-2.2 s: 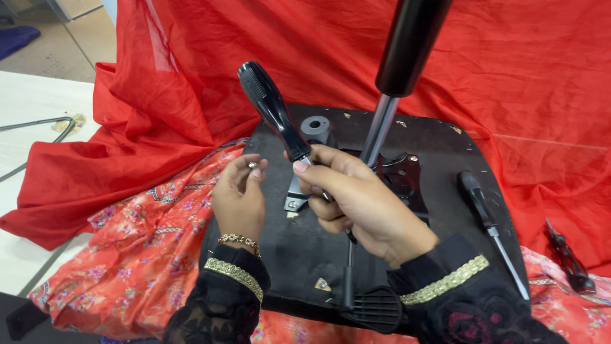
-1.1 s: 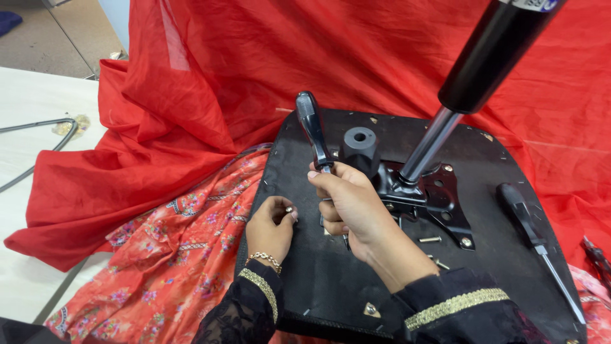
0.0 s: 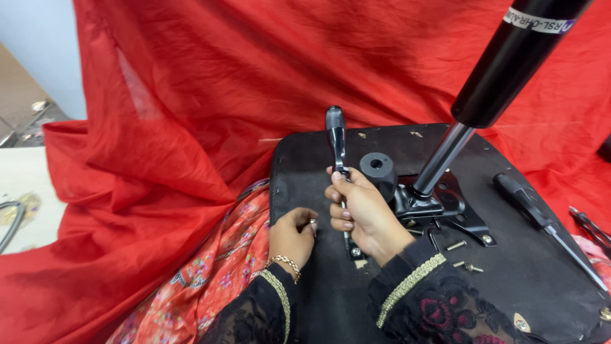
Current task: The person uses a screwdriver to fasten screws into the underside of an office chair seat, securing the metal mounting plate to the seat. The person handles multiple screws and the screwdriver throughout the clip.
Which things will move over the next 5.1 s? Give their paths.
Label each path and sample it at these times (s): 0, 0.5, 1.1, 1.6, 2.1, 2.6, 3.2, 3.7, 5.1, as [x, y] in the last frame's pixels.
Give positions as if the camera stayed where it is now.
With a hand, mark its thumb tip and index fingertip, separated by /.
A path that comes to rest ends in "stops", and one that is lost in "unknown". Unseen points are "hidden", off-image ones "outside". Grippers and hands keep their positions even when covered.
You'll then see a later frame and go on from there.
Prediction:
black-handled screwdriver: [340, 168] [388, 109] [418, 70] [409, 77] [417, 79] [411, 80] [413, 78] [408, 73] [404, 68]
small silver screw: [312, 222] [332, 185] [365, 123] [372, 107] [374, 106] stops
left hand: [313, 223]/[314, 216] [331, 189]/[332, 181] [365, 128]/[363, 122] [372, 112]/[369, 106] [375, 111]/[371, 106] [377, 113]/[374, 105] stops
right hand: [335, 175]/[330, 175] [387, 106]/[388, 121] [403, 74]/[408, 73] [396, 81]/[408, 76] [398, 93]/[420, 74] [393, 89]/[414, 75] [396, 88]/[420, 73] [389, 92]/[389, 87] [383, 92]/[390, 94]

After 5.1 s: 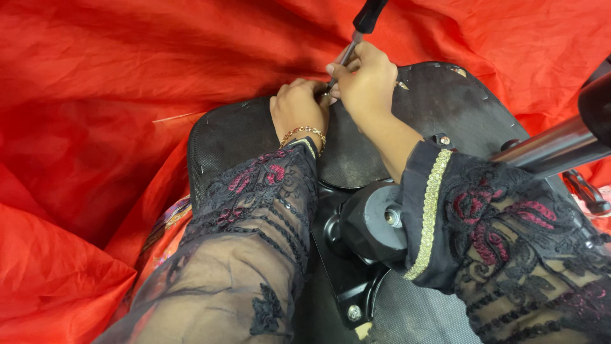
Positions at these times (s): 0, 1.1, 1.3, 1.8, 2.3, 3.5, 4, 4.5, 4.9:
black-handled screwdriver: [364, 23] [363, 24] [360, 26] [366, 24] [338, 26] [329, 15] [321, 13] [324, 14] [330, 22]
small silver screw: [326, 95] [323, 95] [323, 94] [318, 94] [319, 95] [310, 99] [310, 99] [310, 99] hidden
left hand: [330, 97]/[326, 88] [322, 98]/[320, 91] [322, 100]/[321, 90] [321, 98]/[314, 96] [315, 103]/[319, 91] [333, 36]/[322, 18] [333, 27]/[317, 2] [338, 24]/outside [343, 28]/outside
right hand: [331, 67]/[343, 70] [333, 70]/[331, 65] [322, 69]/[328, 70] [326, 73]/[333, 76] [316, 77]/[332, 74] [311, 73]/[317, 78] [309, 70]/[318, 68] [308, 76]/[317, 71] [319, 79]/[327, 74]

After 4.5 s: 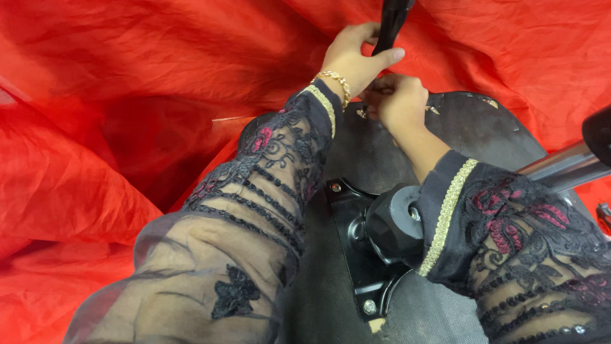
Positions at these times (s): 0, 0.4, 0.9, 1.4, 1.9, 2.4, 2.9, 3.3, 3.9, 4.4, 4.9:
black-handled screwdriver: [385, 45] [388, 52] [394, 52] [401, 52] [394, 51] [385, 51] [394, 55] [385, 56] [383, 57] [382, 58] [379, 52]
left hand: [395, 54]/[387, 32] [400, 57]/[388, 33] [408, 61]/[391, 43] [409, 61]/[397, 44] [408, 57]/[389, 39] [401, 54]/[380, 37] [400, 60]/[385, 43] [399, 59]/[386, 35] [396, 62]/[383, 36] [399, 61]/[383, 44] [386, 54]/[377, 31]
right hand: [362, 93]/[370, 90] [370, 98]/[377, 95] [373, 96]/[384, 91] [376, 85]/[386, 84] [378, 85]/[386, 85] [377, 83]/[387, 86] [378, 79]/[385, 86] [374, 84]/[383, 84] [376, 85]/[384, 88] [377, 85]/[383, 91] [374, 85]/[379, 78]

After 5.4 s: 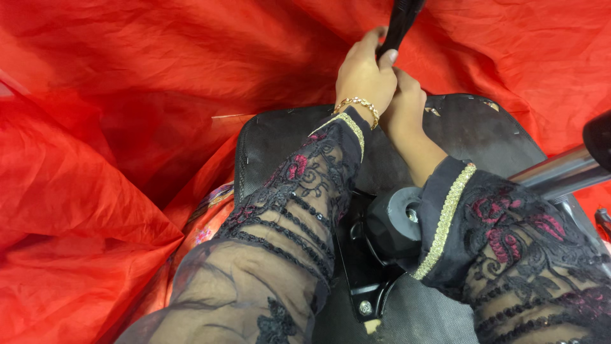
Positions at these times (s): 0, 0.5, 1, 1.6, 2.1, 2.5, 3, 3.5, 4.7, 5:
black-handled screwdriver: [389, 48] [384, 47] [380, 51] [385, 54] [385, 57] [377, 57] [383, 50] [397, 55] [406, 50] [400, 47]
left hand: [392, 52]/[385, 29] [388, 54]/[378, 35] [391, 56]/[373, 35] [393, 61]/[378, 41] [391, 71]/[379, 51] [385, 63]/[368, 38] [390, 57]/[379, 40] [377, 93]/[366, 104] [376, 120]/[363, 109] [378, 123]/[362, 105]
right hand: [377, 80]/[383, 74] [376, 82]/[381, 84] [376, 84]/[379, 88] [376, 84]/[380, 86] [383, 73]/[384, 90] [373, 78]/[375, 79] [370, 72]/[376, 62] [372, 73]/[376, 74] [388, 82]/[380, 78] [374, 81]/[385, 83]

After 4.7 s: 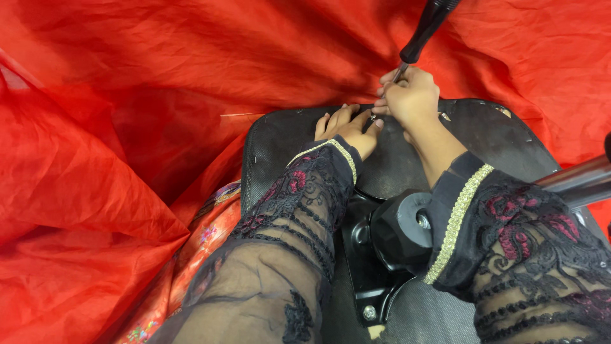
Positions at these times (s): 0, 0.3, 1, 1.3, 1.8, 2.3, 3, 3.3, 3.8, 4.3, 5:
black-handled screwdriver: [411, 54] [405, 51] [417, 54] [416, 55] [423, 58] [408, 51] [406, 54] [405, 50] [393, 52] [392, 59] [390, 60]
left hand: [380, 123]/[368, 111] [382, 125]/[367, 108] [383, 133]/[367, 106] [383, 133]/[366, 107] [382, 134]/[366, 107] [382, 138]/[367, 109] [422, 56]/[400, 39] [413, 55]/[400, 39] [407, 57]/[388, 33] [408, 63]/[386, 43] [406, 65]/[389, 41]
right hand: [393, 85]/[385, 81] [379, 84]/[389, 86] [387, 84]/[384, 86] [377, 88]/[393, 95] [389, 89]/[383, 88] [375, 89]/[386, 94] [391, 85]/[401, 94] [389, 85]/[396, 86] [397, 82]/[400, 86] [394, 79]/[399, 86] [392, 81]/[398, 91]

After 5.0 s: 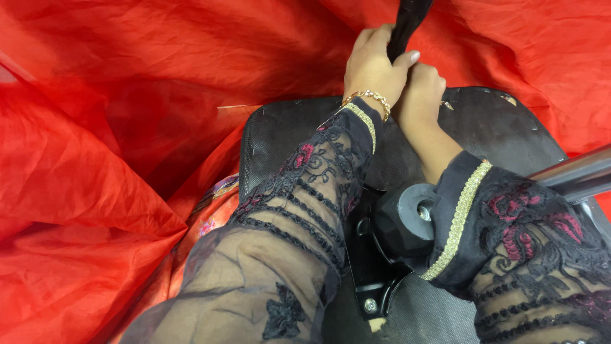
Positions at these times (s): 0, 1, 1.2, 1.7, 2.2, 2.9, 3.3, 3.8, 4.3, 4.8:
black-handled screwdriver: [396, 47] [397, 45] [394, 46] [397, 47] [402, 48] [396, 44] [398, 42] [405, 42] [404, 48] [431, 47]
left hand: [413, 51]/[395, 26] [404, 58]/[391, 27] [408, 51]/[394, 29] [411, 52]/[395, 27] [418, 59]/[401, 33] [406, 51]/[391, 34] [396, 52]/[392, 29] [406, 53]/[395, 25] [398, 59]/[393, 43] [395, 94]/[383, 102]
right hand: [398, 69]/[403, 80] [396, 65]/[397, 82] [397, 72]/[399, 77] [400, 68]/[401, 79] [403, 70]/[403, 81] [400, 63]/[399, 84] [393, 56]/[390, 80] [412, 57]/[393, 64] [391, 58]/[403, 48] [408, 65]/[417, 51]

